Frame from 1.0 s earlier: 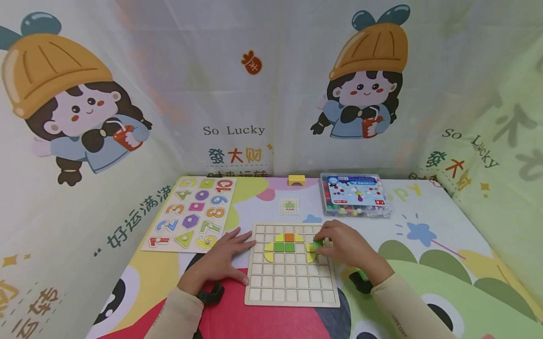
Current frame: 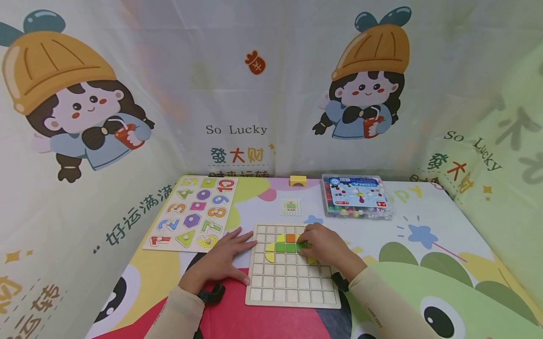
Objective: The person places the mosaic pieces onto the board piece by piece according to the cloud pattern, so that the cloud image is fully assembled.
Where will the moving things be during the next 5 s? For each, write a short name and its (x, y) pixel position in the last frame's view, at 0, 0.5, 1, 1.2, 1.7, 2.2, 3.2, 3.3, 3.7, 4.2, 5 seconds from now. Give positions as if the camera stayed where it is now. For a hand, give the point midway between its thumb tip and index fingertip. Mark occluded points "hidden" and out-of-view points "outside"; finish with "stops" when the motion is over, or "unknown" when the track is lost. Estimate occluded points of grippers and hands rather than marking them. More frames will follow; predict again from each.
green square tile: (386, 290) (386, 290) (386, 290) (386, 290) (386, 290) (386, 290) (385, 279) (385, 279) (385, 278) (381, 268) (317, 253)
right hand: (299, 253) (299, 254) (324, 249) (344, 251) (388, 267) (387, 286) (384, 286) (383, 286) (384, 285) (380, 272) (318, 257)

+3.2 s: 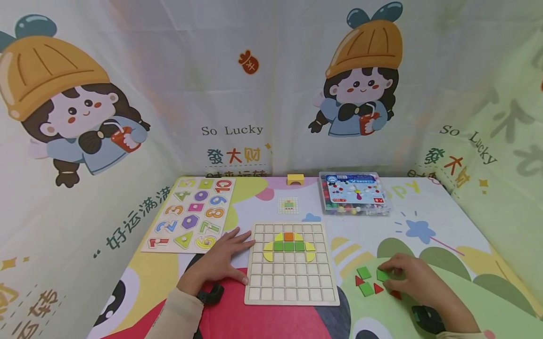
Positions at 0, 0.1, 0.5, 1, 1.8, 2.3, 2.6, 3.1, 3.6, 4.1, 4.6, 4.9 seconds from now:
green square tile: (383, 275) (382, 275) (383, 274) (378, 263) (314, 251) (286, 253) (280, 254) stops
right hand: (382, 281) (381, 281) (383, 281) (378, 268) (315, 254) (284, 259) (279, 260) (278, 261) (277, 263) (284, 254) (340, 242) (357, 260)

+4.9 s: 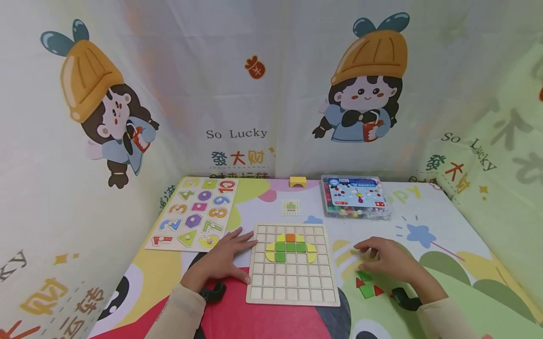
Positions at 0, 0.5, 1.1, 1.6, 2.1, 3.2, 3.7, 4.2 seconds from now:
green square tile: (364, 276) (364, 276) (365, 273) (364, 272) (365, 265) (303, 250) (293, 255) (292, 257)
right hand: (357, 261) (364, 278) (363, 278) (361, 278) (365, 271) (303, 255) (290, 261) (290, 262)

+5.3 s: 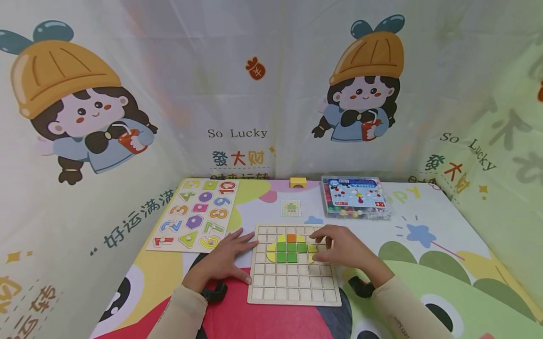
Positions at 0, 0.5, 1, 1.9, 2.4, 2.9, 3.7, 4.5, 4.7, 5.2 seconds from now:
green square tile: (368, 290) (368, 290) (368, 291) (367, 288) (374, 274) (352, 252) (308, 250) (302, 258) stops
right hand: (312, 251) (359, 268) (371, 295) (367, 295) (375, 278) (355, 256) (307, 255) (302, 262) stops

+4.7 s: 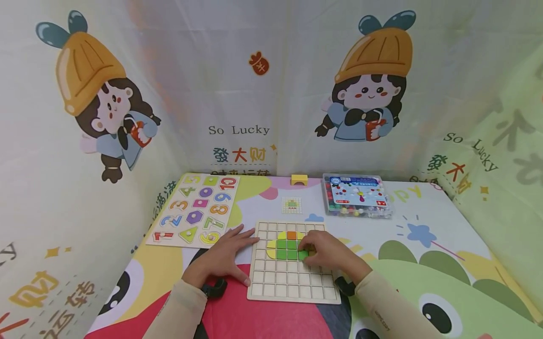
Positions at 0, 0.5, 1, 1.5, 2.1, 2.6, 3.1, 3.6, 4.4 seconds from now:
red triangle tile: (356, 278) (356, 278) (356, 278) (356, 278) (356, 278) (355, 277) (356, 277) (354, 267) (297, 262)
right hand: (302, 260) (302, 259) (320, 252) (368, 257) (361, 277) (353, 284) (353, 284) (352, 274) (295, 271)

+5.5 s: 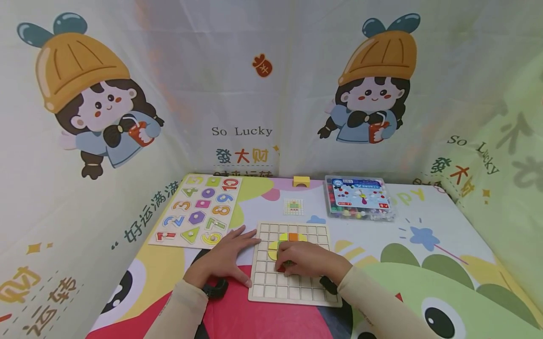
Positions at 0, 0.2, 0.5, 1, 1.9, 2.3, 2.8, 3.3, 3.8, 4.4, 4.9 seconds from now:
red triangle tile: (382, 293) (382, 293) (382, 293) (382, 293) (382, 291) (380, 288) (358, 268) (310, 254) (294, 267) stops
right hand: (278, 278) (279, 278) (296, 268) (356, 262) (381, 294) (381, 292) (357, 271) (307, 260) (292, 271) (292, 277) (328, 265)

